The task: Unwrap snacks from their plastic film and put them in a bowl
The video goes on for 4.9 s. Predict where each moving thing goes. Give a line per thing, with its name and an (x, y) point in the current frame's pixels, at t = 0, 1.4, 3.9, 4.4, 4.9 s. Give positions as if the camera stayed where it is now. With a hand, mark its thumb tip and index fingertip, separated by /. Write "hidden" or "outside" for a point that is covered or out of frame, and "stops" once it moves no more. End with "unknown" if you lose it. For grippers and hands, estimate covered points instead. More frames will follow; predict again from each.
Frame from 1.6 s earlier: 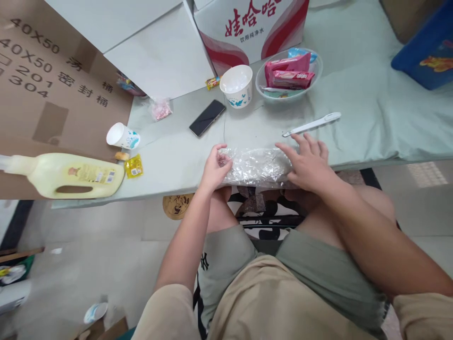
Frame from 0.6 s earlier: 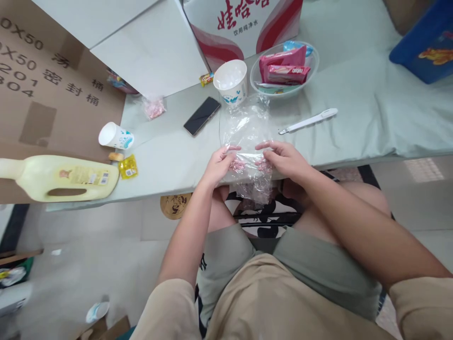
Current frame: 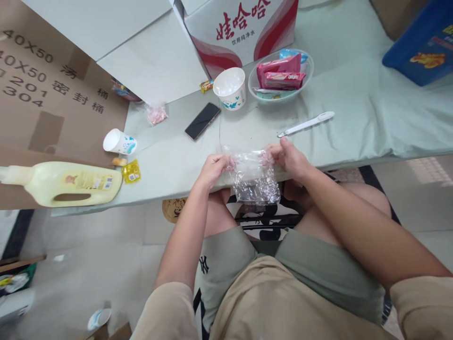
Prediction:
clear plastic film: (252, 175) (251, 163) hidden (233, 86) (233, 86)
left hand: (233, 154)/(232, 165) (240, 162)/(236, 157) (238, 91)/(240, 95) unknown
right hand: (266, 144)/(266, 162) (263, 152)/(265, 150) (245, 143)/(243, 146) (235, 163)/(228, 161) (215, 171)/(212, 166)

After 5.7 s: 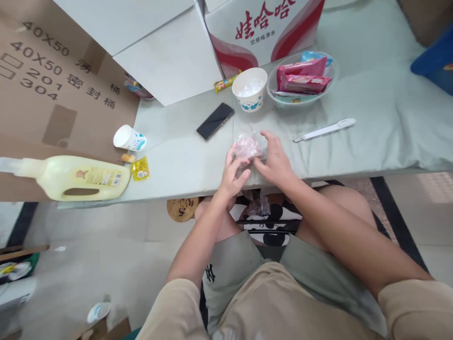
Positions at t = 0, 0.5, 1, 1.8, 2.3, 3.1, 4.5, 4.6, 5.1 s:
clear plastic film: (247, 146) (249, 135) (241, 143) (260, 146) (255, 152) (253, 152) (266, 149) (265, 149) (258, 162)
pink wrapped pastry snack: (247, 148) (253, 141) (246, 146) (260, 149) (256, 154) (254, 154) (257, 151) (258, 150) (259, 158)
white utility knife: (326, 129) (326, 129) (326, 129) (326, 129) (326, 129) (272, 152) (349, 127) stops
left hand: (249, 170)/(247, 164) (238, 140)/(224, 131) (241, 139)/(234, 133) (254, 148)/(254, 154) (247, 153)/(243, 148) (250, 150)/(239, 145) (232, 147)/(225, 141) (233, 149)/(225, 145) (254, 169)/(247, 174)
right hand: (256, 159)/(257, 134) (249, 160)/(240, 147) (254, 168)/(250, 169) (255, 148)/(255, 139) (264, 140)/(263, 133) (265, 154)/(265, 151) (290, 148)/(285, 132) (279, 154)/(271, 147) (261, 195)/(261, 200)

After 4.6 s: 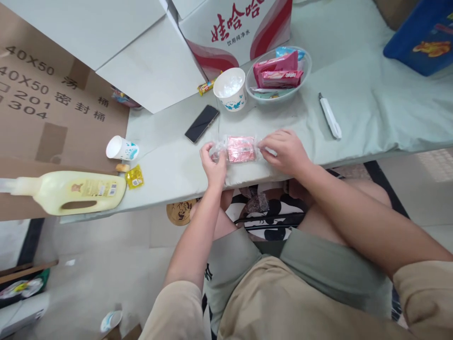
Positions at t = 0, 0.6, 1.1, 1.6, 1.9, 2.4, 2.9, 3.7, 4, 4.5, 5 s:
clear plastic film: (242, 148) (241, 162) (229, 141) (225, 146) (228, 152) (230, 160) (230, 162) (231, 166) (231, 165) (238, 169) (237, 169)
pink wrapped pastry snack: (241, 149) (244, 157) (253, 144) (268, 132) (280, 123) (281, 69) (266, 76) (266, 80) stops
left hand: (220, 151)/(212, 147) (242, 168)/(236, 173) (222, 152)/(223, 163) (187, 152)/(193, 166) (196, 157)/(200, 165) (197, 159)/(200, 165) (197, 159)/(200, 166) (199, 158)/(202, 161) (197, 157)/(200, 157) (207, 158)/(195, 143) (197, 157)/(191, 147)
right hand: (263, 151)/(255, 145) (249, 193)/(251, 197) (243, 159)/(246, 136) unknown

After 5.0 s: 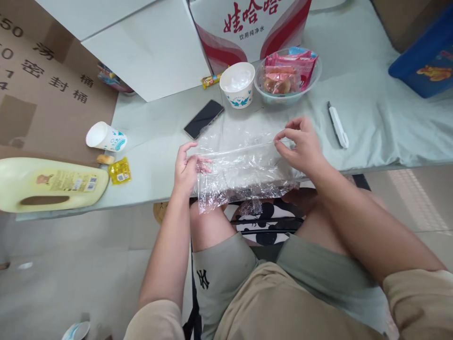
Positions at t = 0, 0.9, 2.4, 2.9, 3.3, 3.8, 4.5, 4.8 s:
clear plastic film: (242, 170) (265, 161) (247, 155) (244, 157) (245, 165) (245, 165) (246, 153) (255, 149)
left hand: (199, 154)/(192, 143) (238, 184)/(235, 180) (210, 121)/(225, 128) (227, 146)/(223, 144) (228, 150)/(226, 158) (238, 153)/(236, 151) (224, 159)/(215, 149) (252, 154)/(243, 147)
right hand: (277, 143)/(275, 144) (285, 130)/(291, 134) (254, 145)/(260, 147) (260, 145)/(251, 135) (265, 147)/(259, 137) (254, 155)/(251, 156) (264, 151)/(269, 136) (261, 153)/(266, 153)

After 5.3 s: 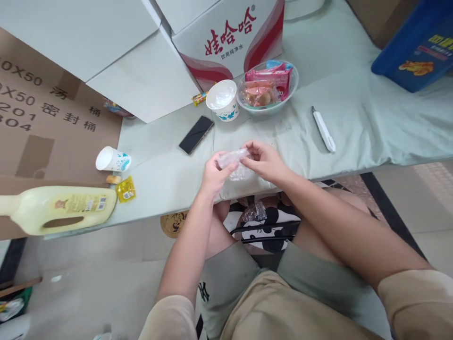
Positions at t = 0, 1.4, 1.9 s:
clear plastic film: (234, 161) hidden (222, 93)
left hand: (234, 157)/(225, 156) (248, 86)/(238, 95) (197, 107)/(197, 108)
right hand: (240, 159)/(242, 151) (229, 143)/(227, 144) (240, 151)/(237, 153)

